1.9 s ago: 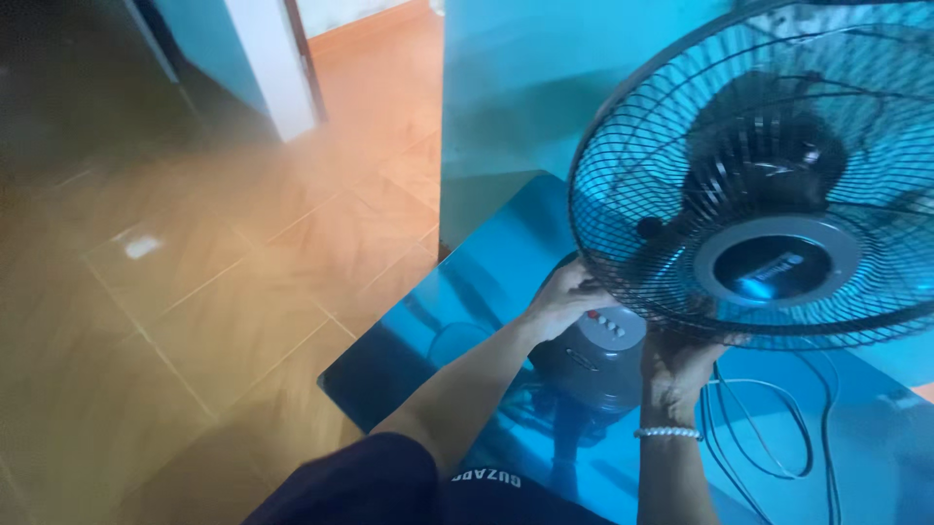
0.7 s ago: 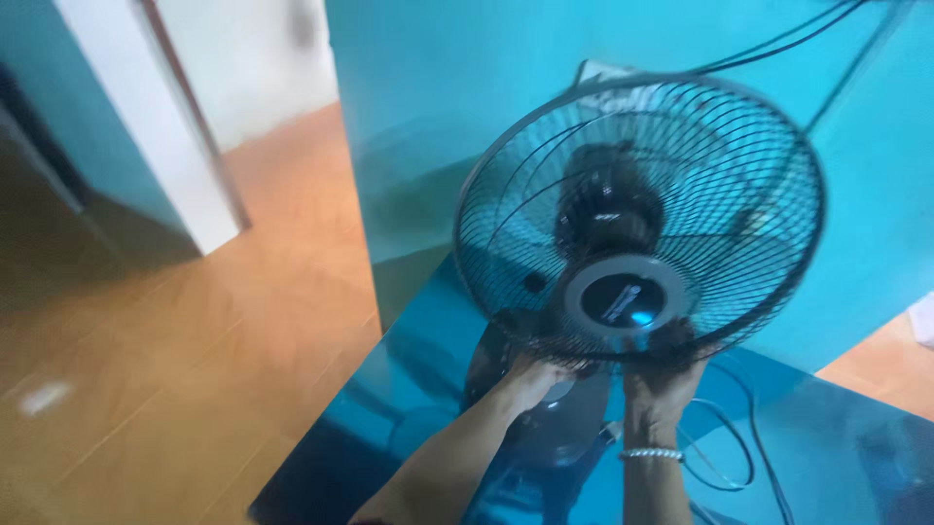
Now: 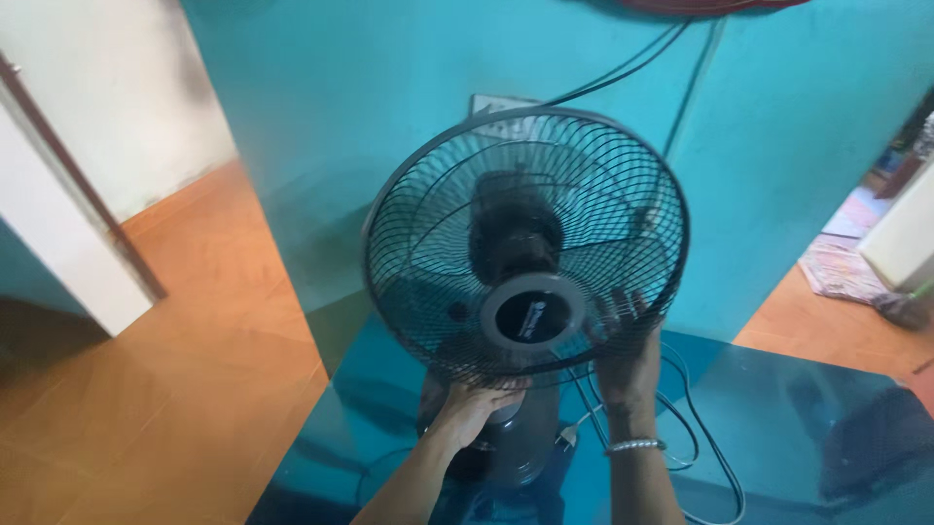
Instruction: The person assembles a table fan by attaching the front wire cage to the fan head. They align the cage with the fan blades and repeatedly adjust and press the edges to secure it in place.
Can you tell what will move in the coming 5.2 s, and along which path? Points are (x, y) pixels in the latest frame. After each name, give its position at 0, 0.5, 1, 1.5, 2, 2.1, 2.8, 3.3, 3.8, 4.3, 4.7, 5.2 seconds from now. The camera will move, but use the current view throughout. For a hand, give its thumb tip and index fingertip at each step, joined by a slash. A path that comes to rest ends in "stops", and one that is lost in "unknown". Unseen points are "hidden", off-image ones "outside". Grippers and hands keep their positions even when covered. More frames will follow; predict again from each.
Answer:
left hand: (504, 380)/(513, 371) (506, 382)/(516, 374) (507, 387)/(510, 373) (371, 324)/(366, 313) (597, 134)/(561, 149) (607, 131)/(568, 156) (610, 130)/(553, 156) (602, 126)/(541, 159) (594, 121)/(534, 160) (517, 128)/(483, 175) (520, 130)/(481, 171) (450, 157)/(454, 191)
right hand: (665, 316)/(632, 291) (679, 315)/(636, 291) (676, 315)/(633, 295) (687, 303)/(643, 279) (697, 226)/(651, 226) (700, 218)/(653, 220) (701, 193)/(671, 177) (628, 142)/(618, 153) (621, 146)/(619, 138) (536, 128)/(548, 134) (541, 119)/(550, 131) (492, 144)/(499, 131)

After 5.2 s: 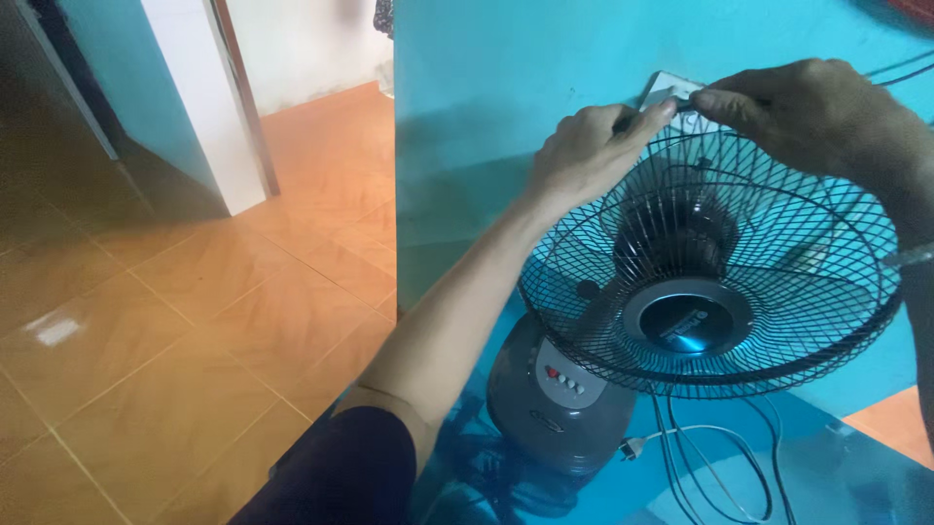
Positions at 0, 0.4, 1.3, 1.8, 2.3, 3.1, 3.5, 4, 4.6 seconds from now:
black wire front fan cage: (695, 280) (699, 277) (686, 276) (688, 272) (680, 275) (674, 283) (661, 287) (665, 283) (701, 281)
left hand: (672, 115)/(641, 156) (672, 114)/(639, 162) (583, 145)/(592, 167) (545, 182)/(565, 181) (533, 183)/(564, 193) (511, 227)/(557, 230) (517, 237)/(554, 233) (519, 269)/(572, 264) (524, 301)/(558, 295)
right hand: (715, 114)/(719, 103) (695, 100)/(711, 104) (622, 138)/(616, 121) (616, 139)/(600, 125) (556, 167)/(588, 142) (513, 226)/(555, 204) (517, 233)/(560, 209) (517, 256)/(540, 240) (563, 403)/(539, 410)

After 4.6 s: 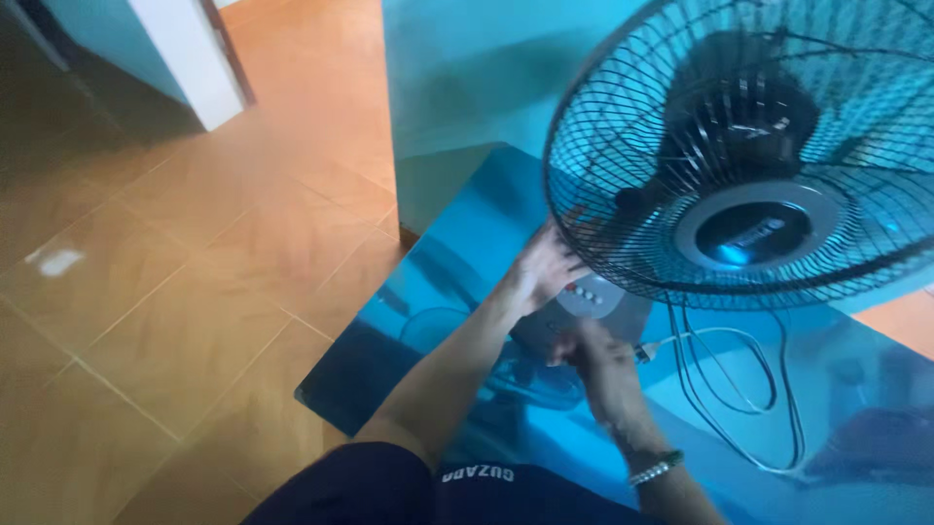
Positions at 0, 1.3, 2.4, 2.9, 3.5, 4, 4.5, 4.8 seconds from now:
black wire front fan cage: (752, 185) (767, 208) (719, 191) (724, 190) (726, 189) (726, 182) stops
left hand: (549, 220)/(584, 211) (586, 286)/(589, 276) (593, 281)/(593, 271) (597, 280)/(601, 273) (620, 290)/(621, 269) (625, 287)/(622, 277) (624, 287)/(618, 278) (633, 295)/(625, 287)
right hand: (597, 323)/(568, 332) (761, 310)/(736, 277) (704, 284)/(727, 291) (750, 294)/(719, 293) (731, 300)/(713, 273) (731, 299)/(699, 274) (725, 303)/(700, 280) (724, 297)/(707, 276)

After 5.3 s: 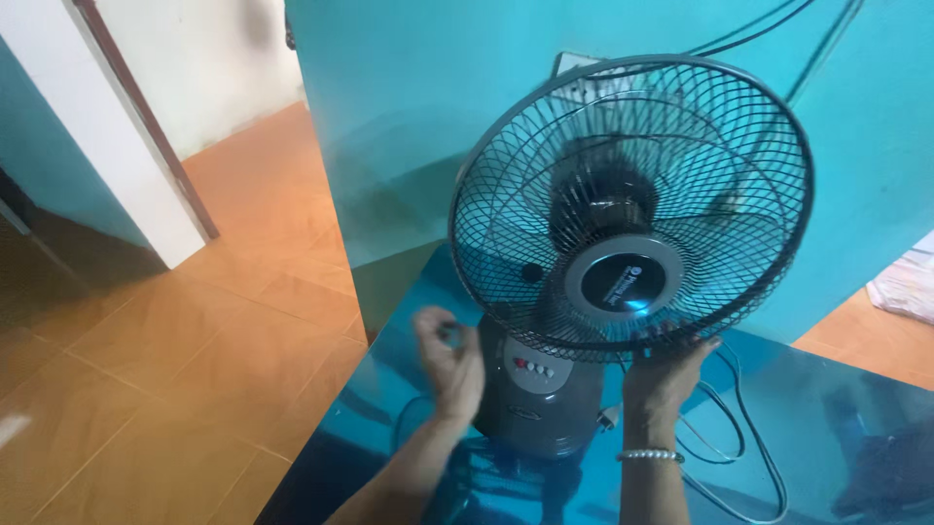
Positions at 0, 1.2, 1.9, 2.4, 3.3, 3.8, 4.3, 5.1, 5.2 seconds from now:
black wire front fan cage: (626, 236) (629, 248) (630, 243) (630, 238) (639, 246) (642, 249) (636, 245) stops
left hand: (482, 325)/(464, 312) (802, 144)/(823, 130) (790, 126)/(753, 113) (819, 121)/(755, 105) (777, 80)/(695, 93) (704, 64)/(620, 102) (698, 65)/(628, 95) (622, 76)/(593, 113) (623, 75)/(601, 108)
right hand: (710, 341)/(684, 319) (832, 249)/(768, 240) (841, 166)/(776, 184) (848, 161)/(785, 173) (820, 106)/(777, 133) (743, 76)/(735, 83) (720, 65)/(715, 86) (638, 63)/(638, 84) (639, 60)/(636, 86)

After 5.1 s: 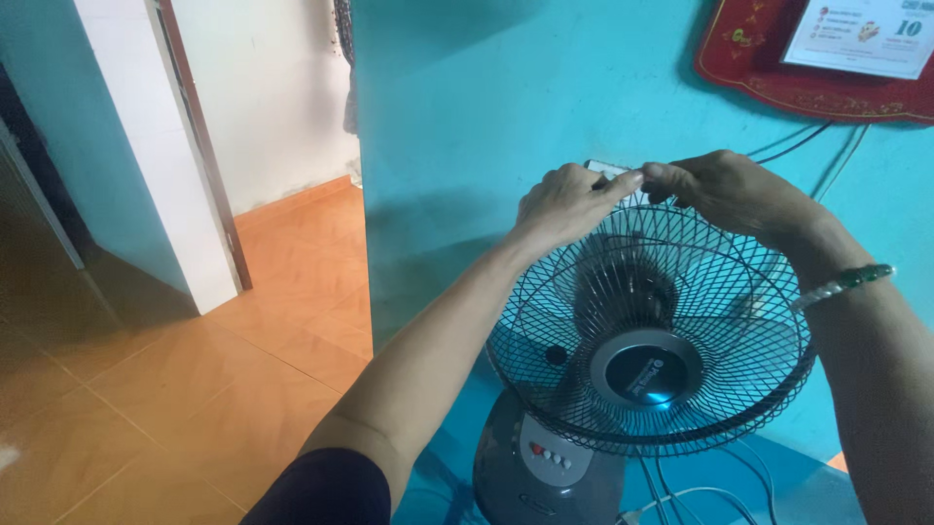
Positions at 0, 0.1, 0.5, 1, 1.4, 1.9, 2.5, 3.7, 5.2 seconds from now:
black wire front fan cage: (648, 330) (647, 331) (645, 331) (647, 328) (649, 329) (647, 327) (641, 326) stops
left hand: (639, 184)/(615, 209) (640, 183)/(621, 206) (618, 185)/(608, 202) (580, 198)/(570, 243) (577, 201)/(575, 220) (518, 239)/(539, 249) (510, 238)/(535, 247) (475, 319)/(517, 309) (540, 217)/(538, 250)
right hand: (653, 175)/(655, 190) (654, 173)/(653, 191) (654, 174)/(661, 186) (605, 188)/(612, 187) (615, 190)/(622, 189) (547, 220)/(570, 204) (545, 220)/(577, 204) (496, 279)/(504, 251) (596, 196)/(633, 178)

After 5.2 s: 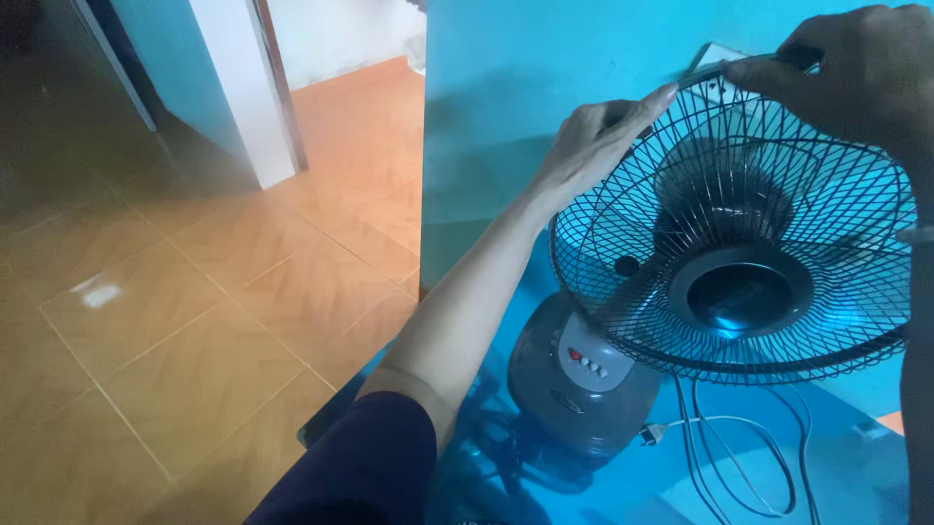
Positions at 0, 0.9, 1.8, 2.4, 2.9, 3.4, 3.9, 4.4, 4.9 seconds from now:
left hand: (661, 101)/(637, 150) (695, 101)/(665, 105) (850, 70)/(743, 113) outside/(832, 110) outside/(839, 103) outside/(924, 115) outside outside outside
right hand: (733, 83)/(786, 65) (815, 65)/(837, 52) (932, 71)/(906, 113) outside outside outside/(916, 240) outside/(913, 243) outside/(843, 292) outside/(850, 284)

